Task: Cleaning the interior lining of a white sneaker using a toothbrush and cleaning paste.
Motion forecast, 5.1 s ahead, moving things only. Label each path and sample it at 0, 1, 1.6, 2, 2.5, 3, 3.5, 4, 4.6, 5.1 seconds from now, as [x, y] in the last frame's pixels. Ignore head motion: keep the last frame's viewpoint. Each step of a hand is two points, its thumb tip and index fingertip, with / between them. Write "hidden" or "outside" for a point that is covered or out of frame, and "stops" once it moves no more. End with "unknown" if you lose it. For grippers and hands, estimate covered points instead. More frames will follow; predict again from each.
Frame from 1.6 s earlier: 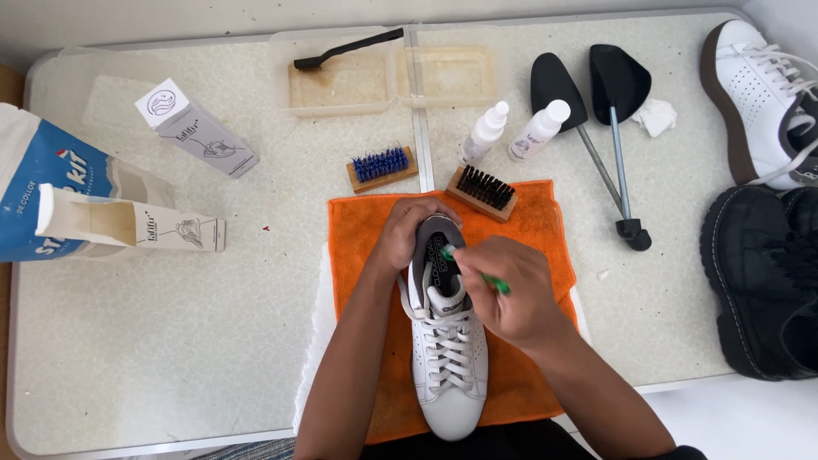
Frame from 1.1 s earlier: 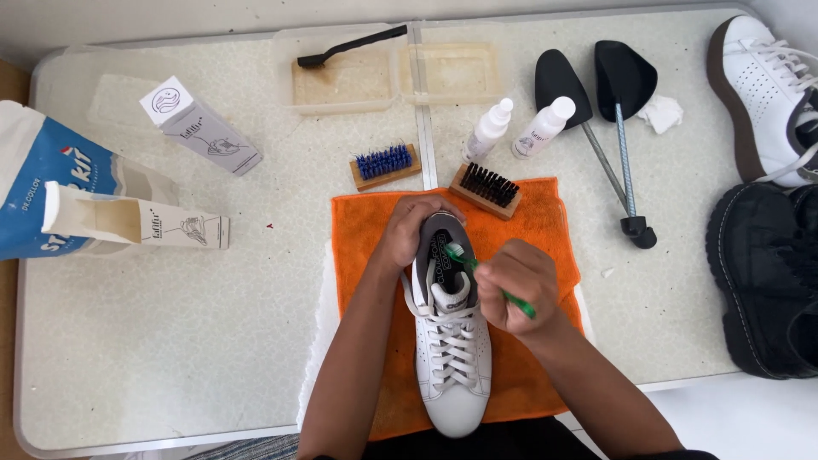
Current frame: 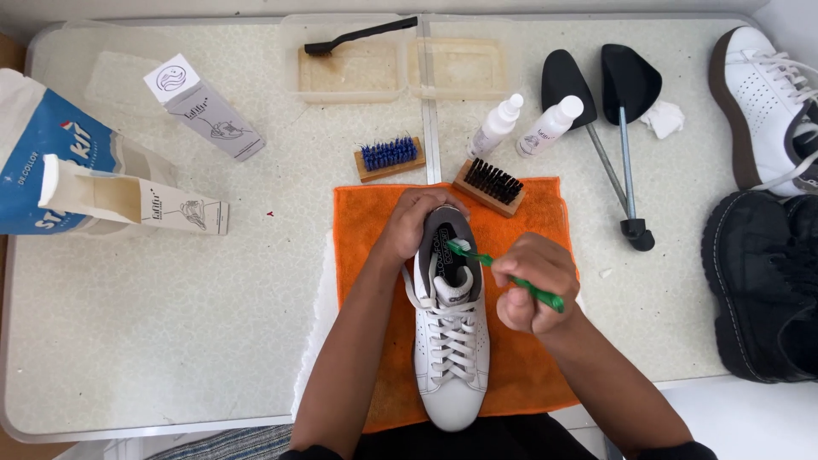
green toothbrush: [500, 270] [479, 246] [477, 252] [460, 282] [445, 286] [446, 272] [446, 308] [465, 277] [491, 247] [464, 227]
right hand: [513, 285]/[496, 269] [474, 243]/[462, 238] [475, 274]/[459, 270] [445, 338]/[450, 320] [420, 345]/[437, 331] [427, 308]/[425, 310] [430, 375]/[432, 360] [472, 312]/[457, 307] [512, 273]/[490, 260] [454, 229]/[444, 238]

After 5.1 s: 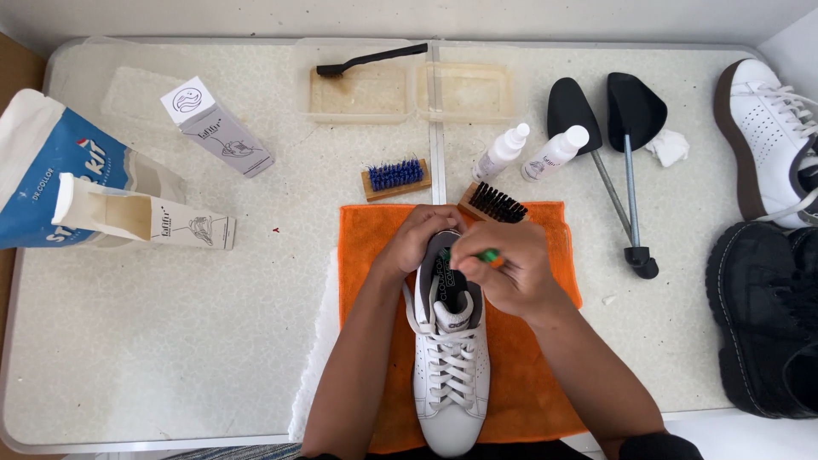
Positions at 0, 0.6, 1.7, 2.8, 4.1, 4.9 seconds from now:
green toothbrush: [469, 257] [446, 254] [455, 252] [466, 237] [463, 262] [480, 276]
left hand: [454, 220]/[469, 235] [454, 217]/[467, 228] [458, 255]/[472, 246] [465, 219]/[476, 247] [464, 237]/[469, 242] [466, 239]/[479, 234]
right hand: [459, 259]/[449, 265] [423, 268]/[410, 268] [445, 264]/[428, 259] [447, 248]/[450, 240] [442, 274]/[440, 267] [472, 287]/[454, 286]

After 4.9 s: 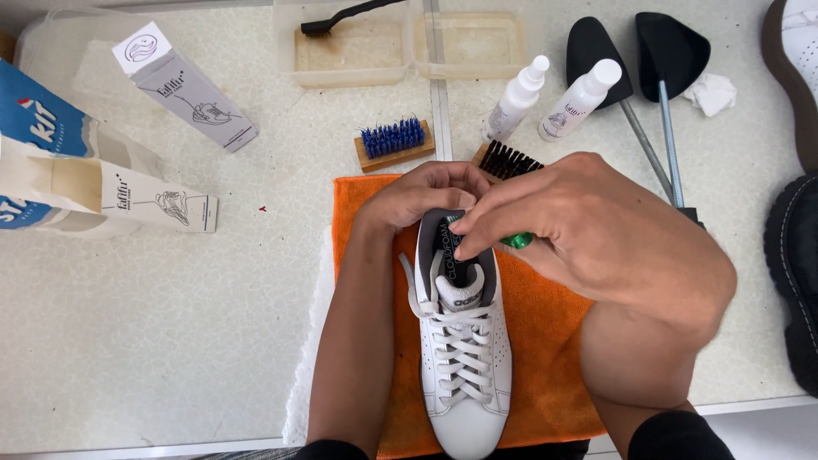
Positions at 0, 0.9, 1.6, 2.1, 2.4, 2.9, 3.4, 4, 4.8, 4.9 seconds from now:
green toothbrush: [492, 235] [492, 227] [488, 231] [494, 231] [490, 234] [480, 231] [501, 232] [500, 239] [482, 213] [494, 219]
right hand: [483, 249]/[459, 249] [486, 245]/[477, 260] [516, 238]/[506, 269] [517, 241]/[517, 273] [505, 249]/[509, 276] [475, 241]/[497, 269] [508, 239]/[531, 271] [500, 256]/[532, 284] [480, 235]/[497, 254] [481, 237]/[521, 255]

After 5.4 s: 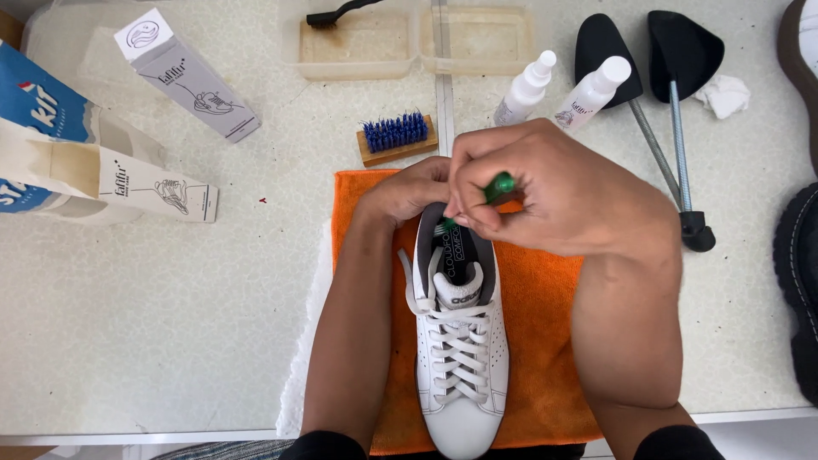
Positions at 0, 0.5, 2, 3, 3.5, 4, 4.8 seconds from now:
green toothbrush: [473, 206] [491, 201] [454, 196] [476, 191] [497, 194] [493, 176] [491, 175]
left hand: [473, 206]/[456, 210] [474, 175]/[481, 203] [477, 184]/[466, 202] [481, 180]/[492, 199] [480, 169]/[487, 204] [479, 176]/[494, 196] [472, 174]/[486, 201]
right hand: [463, 220]/[503, 227] [474, 222]/[524, 227] [437, 203]/[439, 216] [444, 190]/[467, 205] [468, 213]/[473, 199] [469, 180]/[475, 179] [467, 170]/[460, 158]

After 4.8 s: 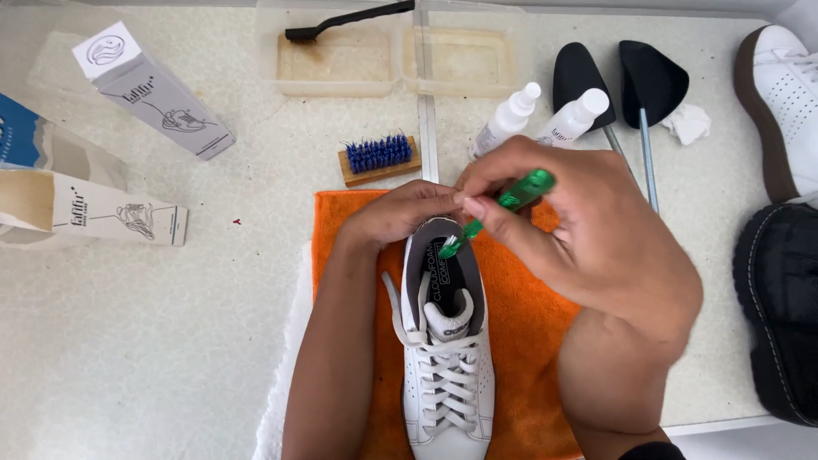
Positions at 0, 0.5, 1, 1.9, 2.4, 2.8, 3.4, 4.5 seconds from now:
green toothbrush: [492, 215] [471, 275] [506, 249] [487, 213] [599, 212] [605, 201] [581, 237] [487, 255]
white sneaker with grey lining: [447, 353] [449, 350] [448, 345] [451, 332] [447, 332] [437, 346] stops
left hand: [462, 198]/[474, 224] [467, 194]/[473, 229] [444, 233]/[462, 226] [457, 182]/[448, 211] [461, 192]/[463, 204] [447, 246]/[463, 227] [461, 230]/[457, 225] [459, 163]/[468, 233]
right hand: [468, 208]/[461, 196] [485, 293]/[418, 296] [487, 271]/[455, 233] [466, 219]/[440, 213] [590, 234]/[570, 215] [665, 199]/[653, 190] [565, 225]/[611, 186] [489, 258]/[454, 266]

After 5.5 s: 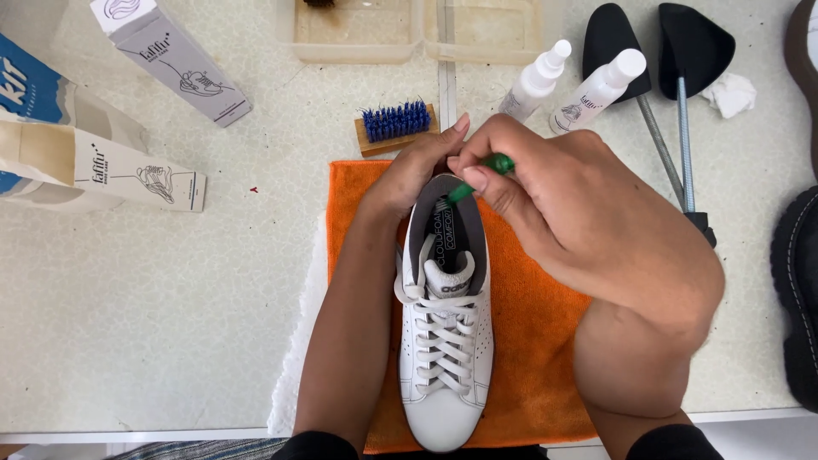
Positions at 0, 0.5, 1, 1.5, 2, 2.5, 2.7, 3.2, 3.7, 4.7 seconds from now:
green toothbrush: [473, 183] [480, 177] [463, 181] [479, 170] [562, 168] [510, 222] [496, 240] [489, 242] [491, 232] [478, 139]
left hand: [469, 118]/[453, 173] [478, 124]/[473, 181] [459, 162]/[460, 179] [457, 150]/[461, 179] [474, 125]/[473, 189] [476, 128]/[470, 187] [477, 128]/[471, 187] [479, 134]/[470, 187] [479, 138]/[472, 191] [476, 130]/[474, 189]
right hand: [471, 175]/[464, 166] [478, 162]/[479, 162] [451, 156]/[465, 175] [477, 122]/[473, 137] [641, 133]/[648, 113] [550, 259]/[528, 214] [532, 254]/[524, 243] [515, 248]/[498, 237] [518, 239]/[506, 233] [474, 96]/[493, 74]

